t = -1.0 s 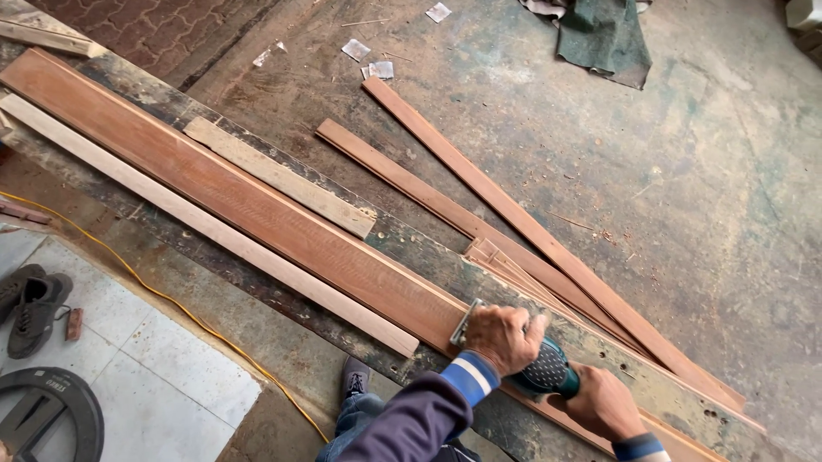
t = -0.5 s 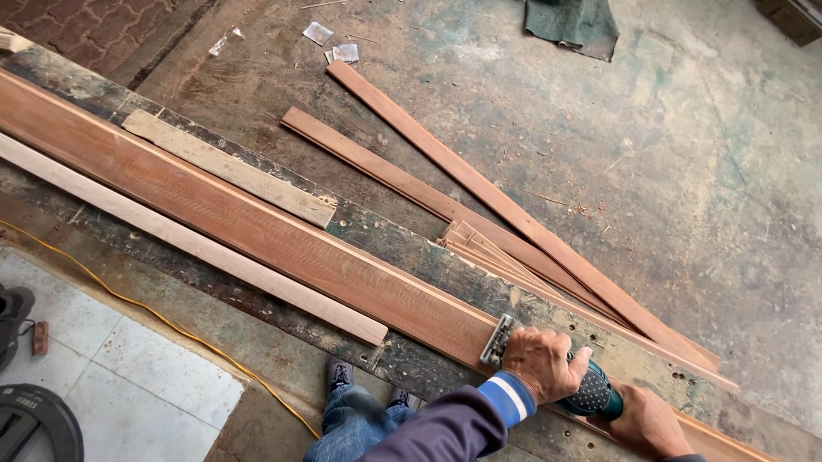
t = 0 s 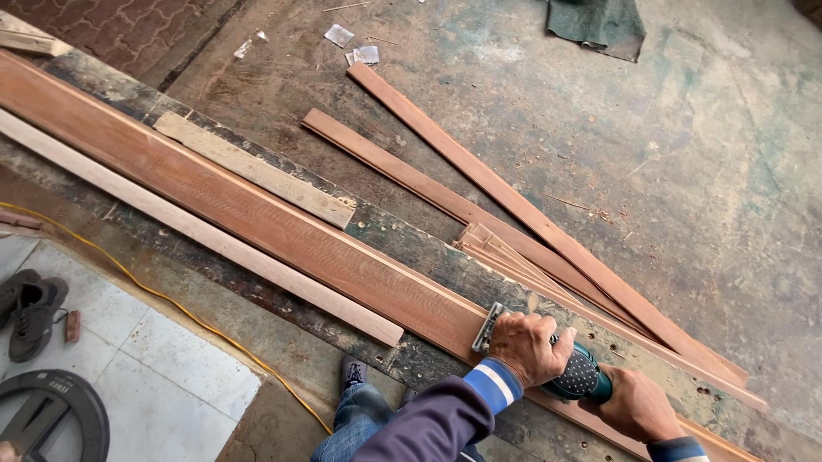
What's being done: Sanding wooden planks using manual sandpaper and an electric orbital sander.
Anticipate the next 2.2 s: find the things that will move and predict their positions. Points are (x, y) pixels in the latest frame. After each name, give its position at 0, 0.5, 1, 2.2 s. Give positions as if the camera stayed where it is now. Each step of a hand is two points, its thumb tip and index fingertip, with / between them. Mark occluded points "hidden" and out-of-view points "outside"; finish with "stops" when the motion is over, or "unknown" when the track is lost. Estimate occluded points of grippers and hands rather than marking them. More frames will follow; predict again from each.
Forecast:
teal electric orbital sander: (563, 367) (499, 350) (446, 343) (360, 290)
left hand: (572, 332)/(548, 339) (499, 310)/(478, 324) (438, 306)/(426, 313) (350, 247)/(343, 264)
right hand: (582, 405)/(590, 383) (521, 380)/(528, 358) (466, 377)/(477, 352) (382, 321)/(393, 301)

